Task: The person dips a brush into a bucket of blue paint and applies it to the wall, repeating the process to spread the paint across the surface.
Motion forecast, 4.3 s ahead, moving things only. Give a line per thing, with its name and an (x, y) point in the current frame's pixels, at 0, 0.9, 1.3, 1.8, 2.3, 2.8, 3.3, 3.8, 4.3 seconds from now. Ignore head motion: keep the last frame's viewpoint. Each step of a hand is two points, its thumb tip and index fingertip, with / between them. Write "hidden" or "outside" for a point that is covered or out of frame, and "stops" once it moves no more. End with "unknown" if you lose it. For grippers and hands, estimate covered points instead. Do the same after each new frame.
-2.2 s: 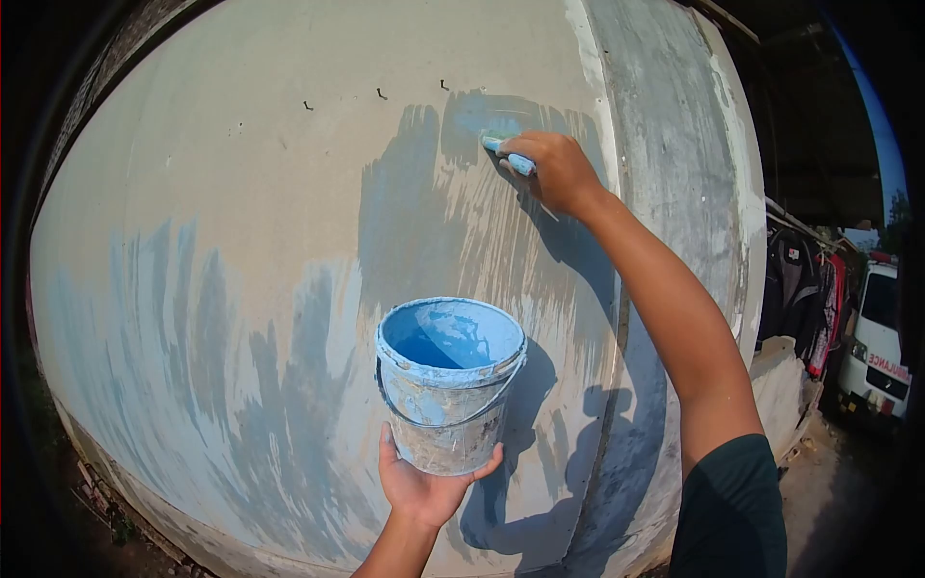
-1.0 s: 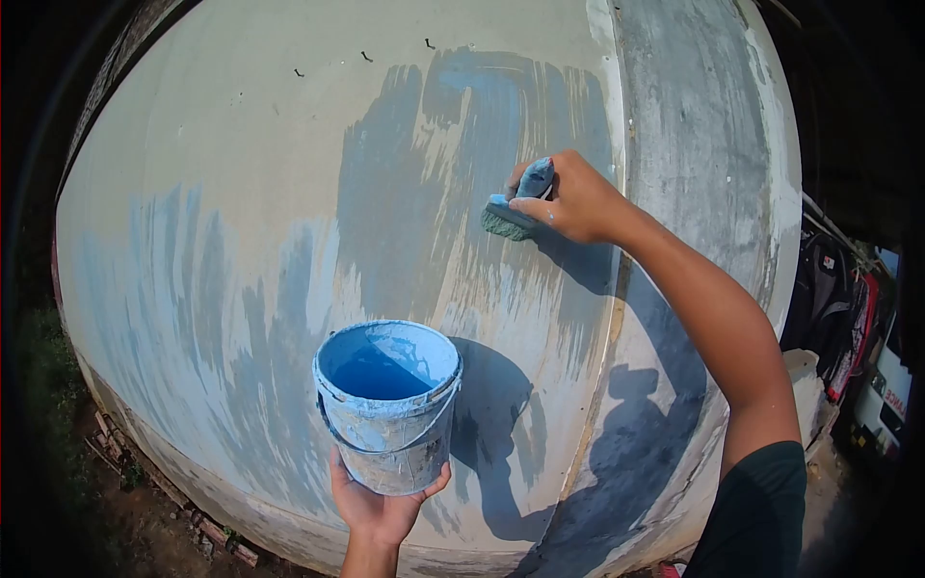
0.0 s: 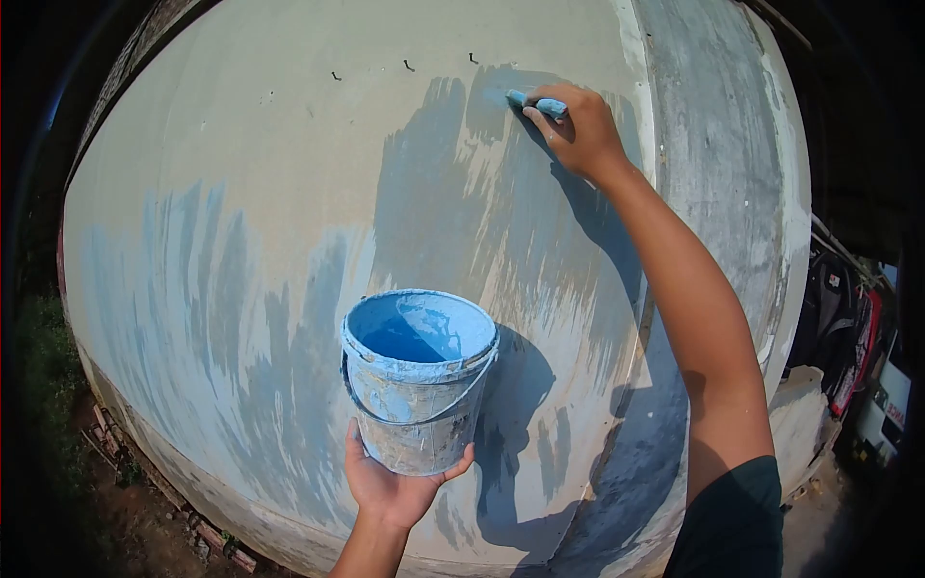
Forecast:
paint-stained plastic bucket: (419, 380) (413, 382) (413, 383) (413, 385) (410, 386) (407, 388) (409, 391) (408, 390) (392, 404)
blue-handled paintbrush: (532, 103) (552, 183) (581, 142) (548, 298) (607, 266) (610, 176) (576, 193) (529, 245) (492, 274)
right hand: (536, 132)/(528, 115) (557, 209)/(550, 190) (582, 142)/(581, 137) (553, 307)/(548, 291) (615, 295)/(603, 276) (612, 187)/(609, 175) (584, 208)/(575, 192) (532, 252)/(527, 246) (488, 286)/(485, 280)

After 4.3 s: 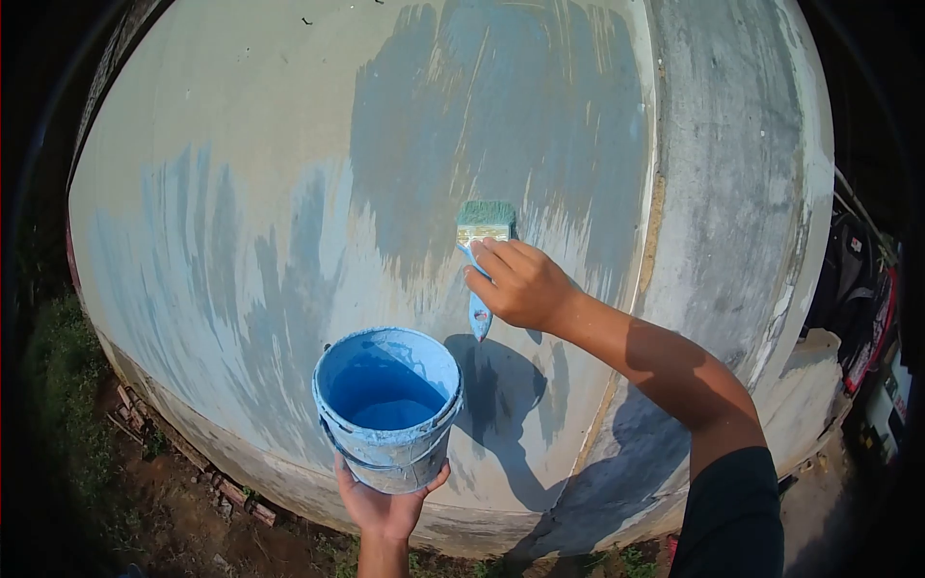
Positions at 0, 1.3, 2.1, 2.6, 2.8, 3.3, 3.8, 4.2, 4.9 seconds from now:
paint-stained plastic bucket: (387, 407) (399, 404) (401, 412) (382, 443) (380, 458) (381, 467) (388, 441) (406, 455) (413, 455)
blue-handled paintbrush: (483, 260) (516, 272) (464, 331) (371, 425) (375, 441) (378, 457) (393, 414) (410, 419) (441, 443)
left hand: (336, 454)/(390, 419) (331, 428)/(382, 408) (332, 425)/(376, 406) (314, 440)/(352, 422) (315, 449)/(352, 431) (315, 455)/(352, 438) (318, 443)/(357, 426) (333, 454)/(372, 438) (346, 462)/(388, 444)
right hand: (480, 276)/(475, 269) (521, 289)/(512, 276) (462, 338)/(460, 327) (368, 441)/(368, 423) (369, 455)/(368, 437) (372, 466)/(372, 449) (391, 435)/(390, 419) (409, 436)/(415, 421) (444, 456)/(442, 445)

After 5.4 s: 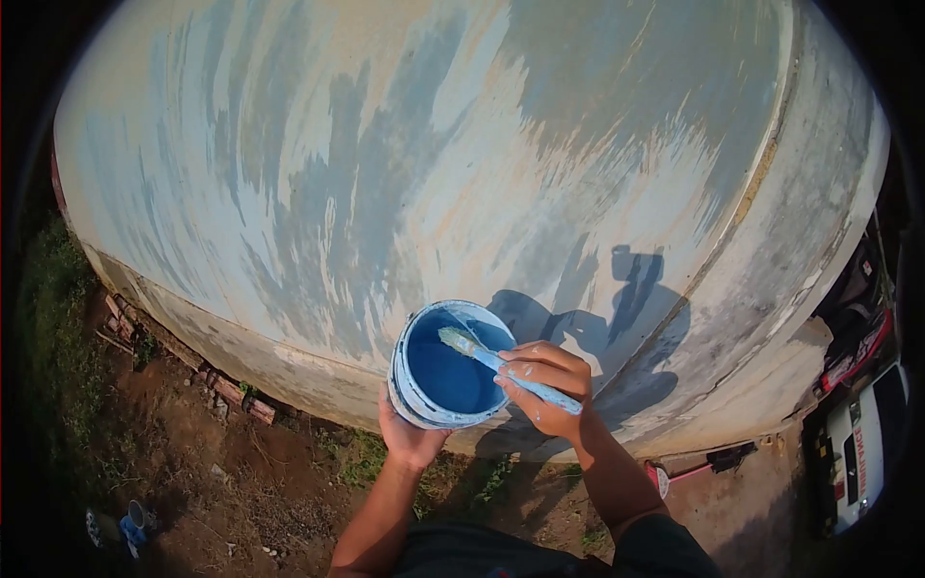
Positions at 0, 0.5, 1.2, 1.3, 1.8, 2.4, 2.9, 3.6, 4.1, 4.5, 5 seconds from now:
paint-stained plastic bucket: (449, 366) (394, 355) (338, 357) (348, 362) (339, 354) (319, 336) (315, 325) (327, 321) (333, 337) (338, 343) (328, 347)
blue-handled paintbrush: (500, 366) (487, 221) (509, 215) (473, 274) (470, 169) (422, 230) (393, 296) (401, 326) (476, 265) (483, 377) (452, 314)
left hand: (386, 379)/(433, 358) (334, 379)/(377, 353) (295, 382)/(330, 358) (298, 383)/(333, 360) (287, 376)/(323, 352) (272, 355)/(306, 334) (270, 343)/(302, 323) (286, 325)/(315, 313) (298, 338)/(325, 333) (289, 336)/(323, 331) (285, 344)/(318, 340)
right hand: (503, 375)/(508, 363) (493, 246)/(490, 228) (505, 240)/(495, 223) (472, 296)/(463, 284) (471, 203)/(453, 180) (424, 249)/(418, 235) (399, 311)/(388, 297) (404, 344)/(399, 335) (473, 275)/(480, 274) (489, 374)/(491, 373) (447, 317)/(451, 314)

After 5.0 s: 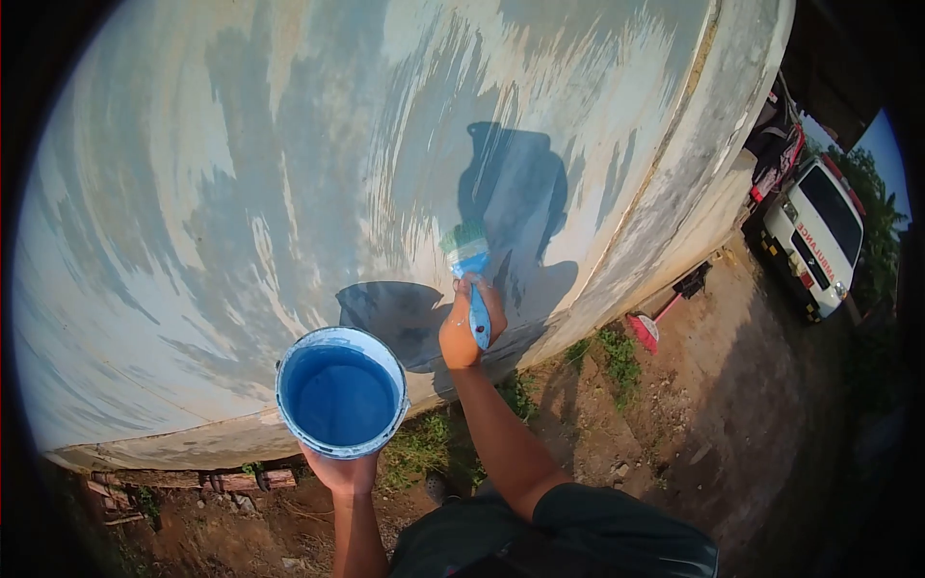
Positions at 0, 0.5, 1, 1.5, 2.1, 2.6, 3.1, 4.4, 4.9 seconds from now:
paint-stained plastic bucket: (343, 393) (351, 389) (356, 382) (359, 385) (362, 388) (369, 377) (363, 387) (488, 393) (481, 400)
blue-handled paintbrush: (471, 277) (487, 262) (400, 356) (386, 380) (409, 361) (408, 373) (413, 367) (536, 351) (529, 341)
left hand: (298, 426)/(325, 393) (301, 422)/(326, 388) (289, 407)/(315, 371) unknown
right hand: (468, 283)/(469, 278) (491, 252)/(491, 247) (403, 355)/(397, 340) (373, 396)/(372, 383) (420, 368)/(413, 351) (413, 390)/(405, 383) (416, 381)/(411, 368) (543, 361)/(541, 352) (530, 350)/(532, 341)

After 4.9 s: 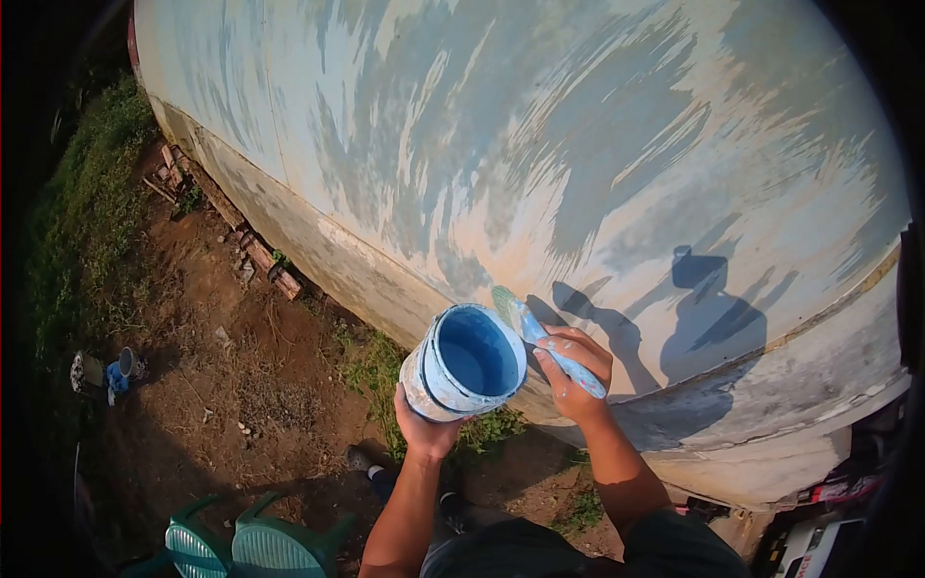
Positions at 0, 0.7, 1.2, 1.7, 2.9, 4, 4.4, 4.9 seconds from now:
paint-stained plastic bucket: (461, 364) (416, 383) (400, 390) (404, 393) hidden (407, 411) (388, 404) (389, 411)
blue-handled paintbrush: (543, 340) (504, 323) (505, 321) (487, 339) (529, 334) (491, 330) (450, 290) (480, 313)
left hand: (400, 381)/(436, 356) (354, 406)/(383, 378) (341, 413)/(366, 386) (344, 412)/(369, 386) unknown
right hand: (536, 351)/(545, 341) (506, 329)/(504, 318) (503, 330)/(503, 320) (490, 344)/(487, 336) (525, 343)/(526, 337) (494, 338)/(487, 327) (455, 301)/(450, 291) (481, 324)/(478, 312)

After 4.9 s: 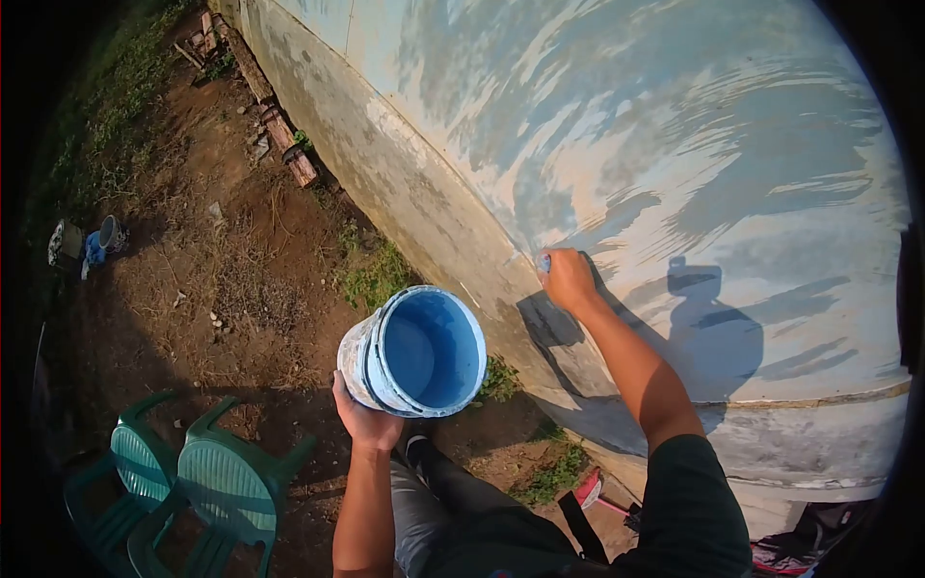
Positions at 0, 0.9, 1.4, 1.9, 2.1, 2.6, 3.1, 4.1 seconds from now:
paint-stained plastic bucket: (412, 354) (452, 368) (472, 390) (492, 413) (502, 426) (545, 453) (547, 467) hidden
blue-handled paintbrush: (543, 262) (579, 286) (602, 347) (626, 379) (625, 365) (641, 407) (639, 400) (680, 390)
left hand: (336, 368)/(370, 337) (377, 383)/(410, 355) unknown
right hand: (541, 275)/(541, 260) (580, 299)/(579, 285) (601, 357)/(602, 345) (623, 384)/(623, 376) (623, 376)/(624, 365) (638, 411)/(638, 400) (639, 406)/(639, 399) (673, 402)/(678, 394)

